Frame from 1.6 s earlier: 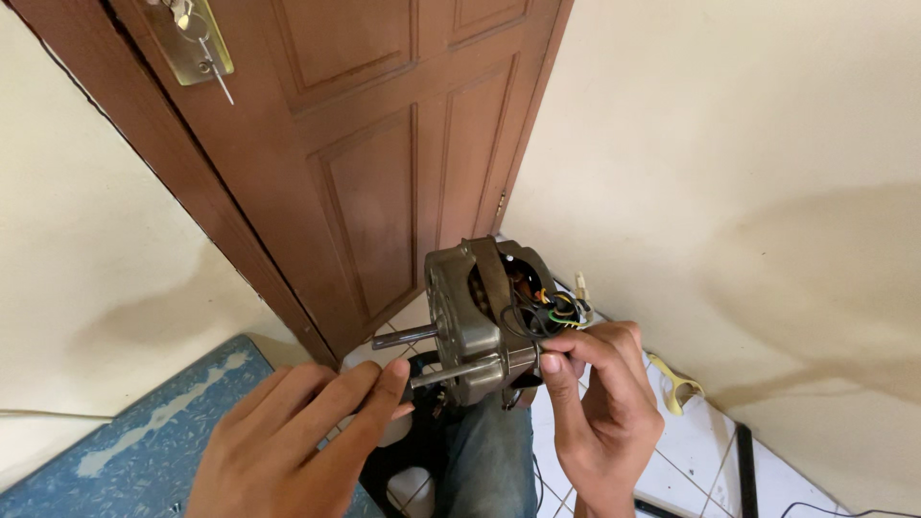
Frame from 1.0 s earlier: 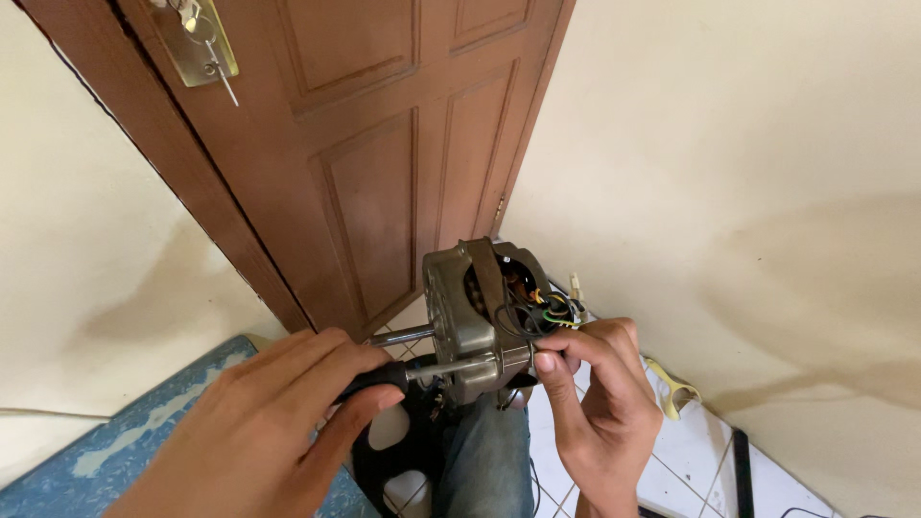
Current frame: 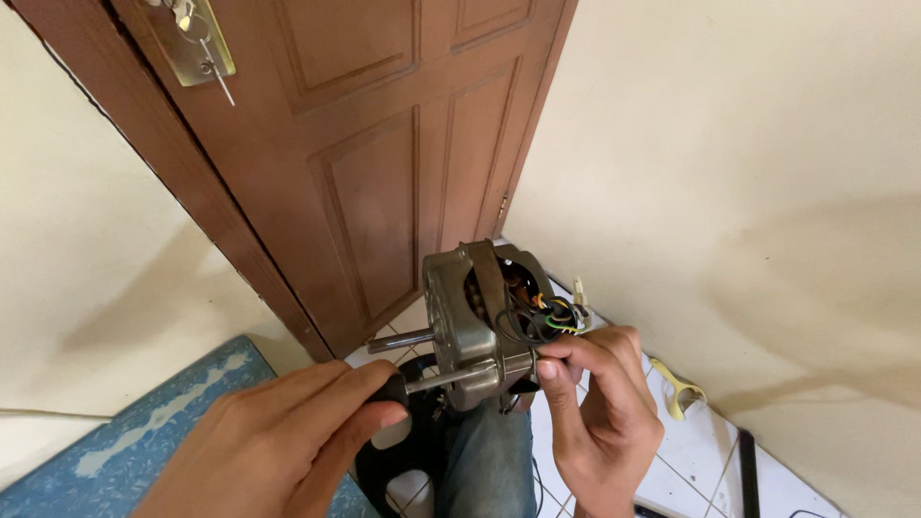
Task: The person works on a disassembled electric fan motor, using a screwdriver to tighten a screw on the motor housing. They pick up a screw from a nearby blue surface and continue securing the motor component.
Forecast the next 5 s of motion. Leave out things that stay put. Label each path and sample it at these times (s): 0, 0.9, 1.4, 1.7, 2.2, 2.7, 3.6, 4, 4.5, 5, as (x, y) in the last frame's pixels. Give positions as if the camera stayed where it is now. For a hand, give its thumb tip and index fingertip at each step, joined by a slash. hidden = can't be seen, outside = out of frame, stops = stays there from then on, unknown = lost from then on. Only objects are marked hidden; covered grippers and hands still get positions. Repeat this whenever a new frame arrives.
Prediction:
black-handled screwdriver: (394, 388) (394, 387) (397, 387) (397, 388) (396, 387) (398, 389) (401, 391) (399, 390) (387, 370) (389, 375)
left hand: (393, 421)/(386, 370) (392, 423)/(384, 370) (395, 422)/(384, 368) (396, 421)/(385, 366) (396, 421)/(389, 360) (394, 419)/(387, 354) (395, 428)/(391, 356) (398, 427)/(388, 358) (376, 397)/(381, 363) (378, 408)/(385, 382)

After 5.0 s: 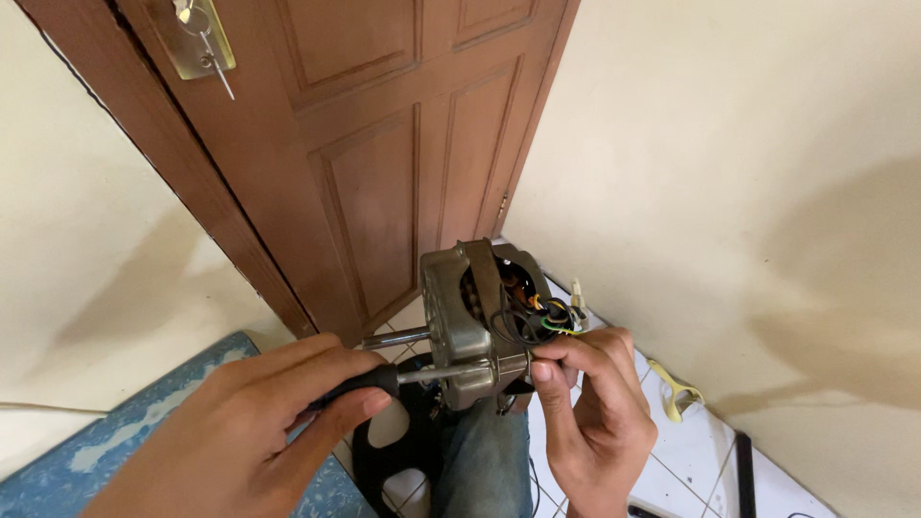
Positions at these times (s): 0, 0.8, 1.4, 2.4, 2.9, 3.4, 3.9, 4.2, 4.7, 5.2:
left hand: (371, 412)/(379, 386) (376, 412)/(376, 364) (380, 414)/(374, 361) (383, 417)/(378, 357) (383, 417)/(379, 348) (391, 419)/(380, 363) (388, 413)/(373, 375) (387, 417)/(372, 372) (388, 423)/(378, 365) (389, 424)/(378, 365)

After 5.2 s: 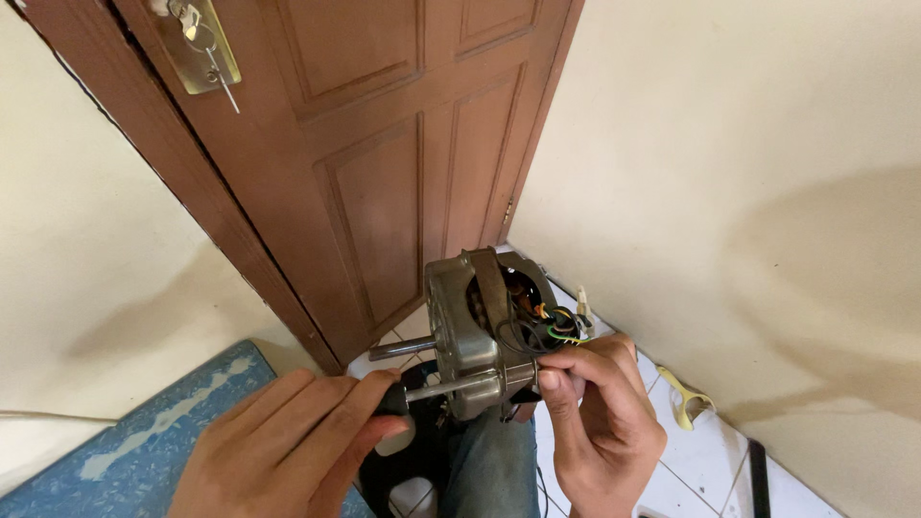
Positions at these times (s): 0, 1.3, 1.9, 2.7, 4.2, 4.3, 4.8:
black-handled screwdriver: (394, 399) (396, 400) (392, 403) (383, 384) (396, 391) stops
left hand: (392, 434)/(382, 374) (395, 433)/(389, 366) (395, 436)/(382, 368) (390, 395)/(353, 436) (391, 425)/(378, 379) stops

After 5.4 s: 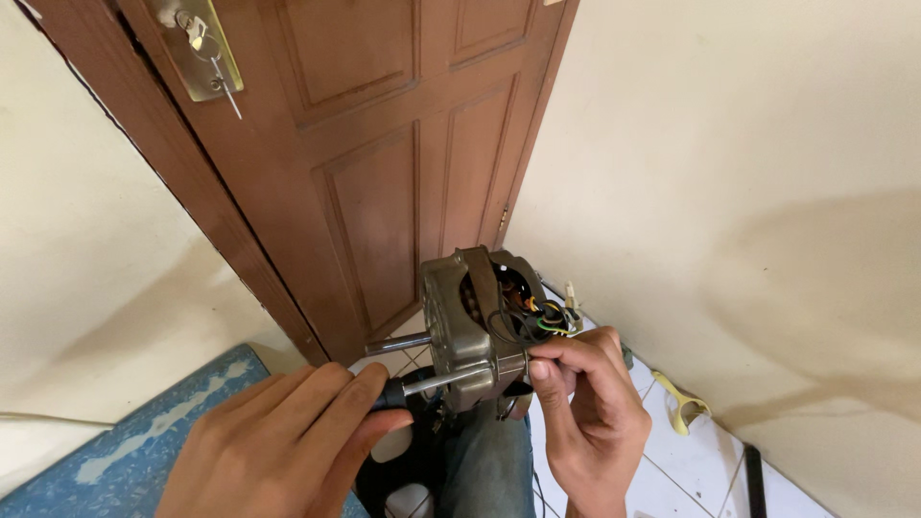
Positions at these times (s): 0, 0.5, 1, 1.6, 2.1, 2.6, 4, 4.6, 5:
left hand: (392, 428)/(371, 375) (392, 431)/(370, 376) (390, 427)/(369, 375) (397, 425)/(374, 385) (379, 399)/(360, 423) (389, 410)/(378, 404) (388, 423)/(370, 382) stops

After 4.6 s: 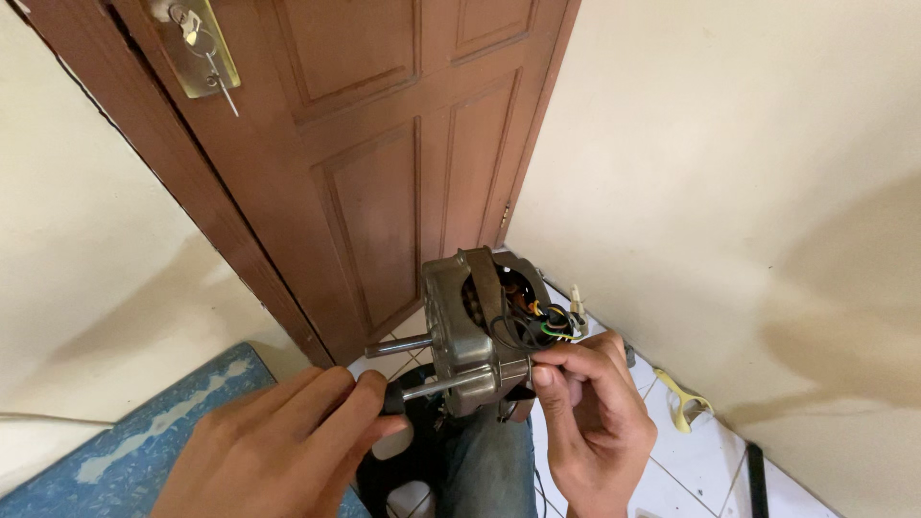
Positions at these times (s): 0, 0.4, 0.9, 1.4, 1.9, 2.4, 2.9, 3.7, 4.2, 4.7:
left hand: (388, 430)/(364, 399) (390, 432)/(367, 395) (386, 434)/(366, 395) (382, 419)/(370, 392) (398, 416)/(388, 395) (387, 428)/(380, 377) stops

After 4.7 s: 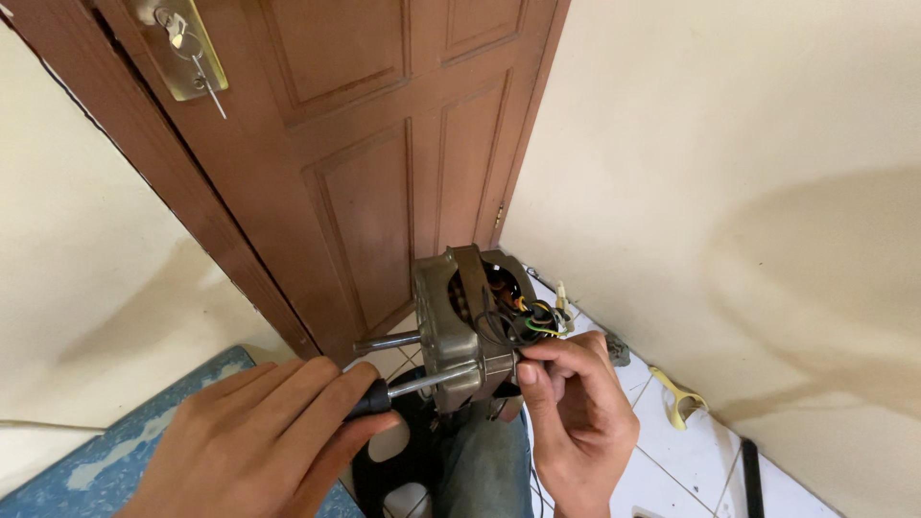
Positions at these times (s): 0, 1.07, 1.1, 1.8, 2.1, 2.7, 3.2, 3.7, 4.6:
left hand: (376, 433)/(361, 375) (373, 428)/(366, 408) (373, 428)/(367, 405) (382, 428)/(368, 378) (384, 431)/(372, 379) (381, 436)/(366, 377) (381, 433)/(366, 374) (367, 397)/(344, 418) (371, 401)/(374, 385)

